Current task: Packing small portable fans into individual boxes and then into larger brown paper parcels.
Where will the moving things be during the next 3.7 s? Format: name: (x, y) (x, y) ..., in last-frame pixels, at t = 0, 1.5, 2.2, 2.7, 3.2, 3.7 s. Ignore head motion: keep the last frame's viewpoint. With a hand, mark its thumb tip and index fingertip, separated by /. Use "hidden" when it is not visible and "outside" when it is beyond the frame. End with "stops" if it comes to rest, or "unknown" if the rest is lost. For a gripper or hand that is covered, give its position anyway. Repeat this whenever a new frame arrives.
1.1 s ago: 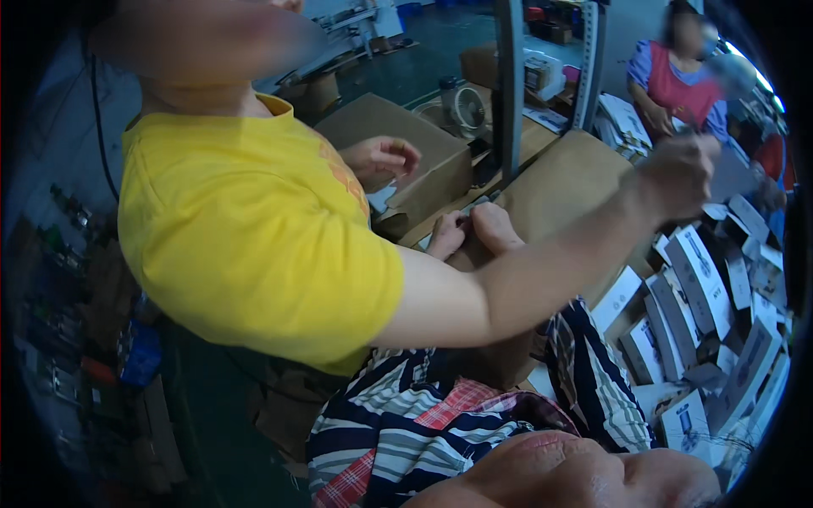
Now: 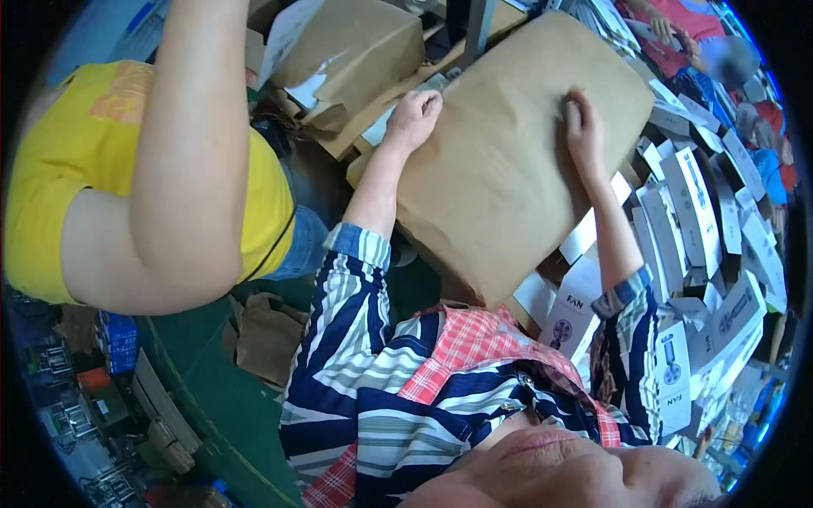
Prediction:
brown paper parcel wrapping: (514, 159) (509, 144) (517, 131) (521, 138) (520, 136) (513, 134)
left hand: (445, 100)/(439, 97) (549, 159)/(557, 161) (476, 121)/(481, 112) (473, 133)/(452, 140) (413, 302)/(400, 301) (484, 185)/(489, 171)
right hand: (568, 100)/(570, 89) (557, 119)/(551, 106) (533, 125)/(528, 118) (529, 126)/(528, 121) (569, 127)/(564, 119) (563, 124)/(555, 115)

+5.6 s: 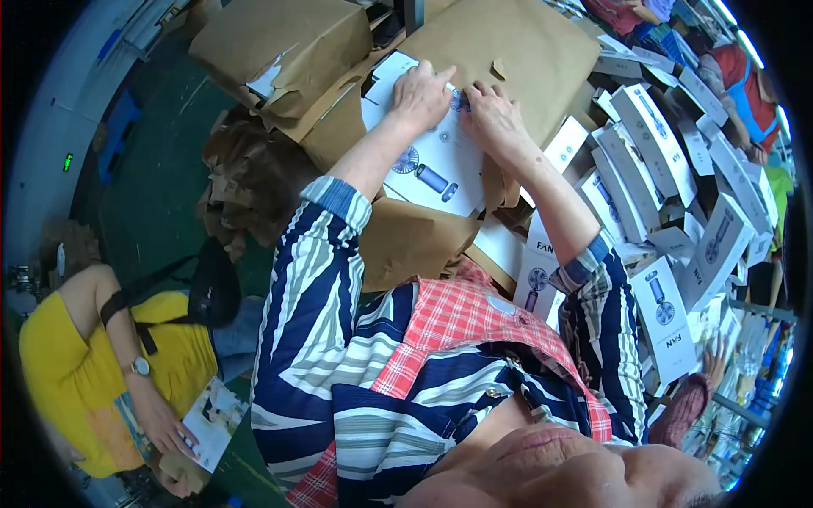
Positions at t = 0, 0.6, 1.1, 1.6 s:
brown paper parcel wrapping: (470, 108) (477, 104) (478, 84) (497, 73)
left hand: (447, 86)/(452, 64) (423, 64)/(424, 46) (442, 96)/(440, 79) (482, 70)/(479, 61)
right hand: (469, 111)/(475, 99) (473, 86)/(477, 73) (455, 75)/(461, 69) (476, 40)/(478, 38)

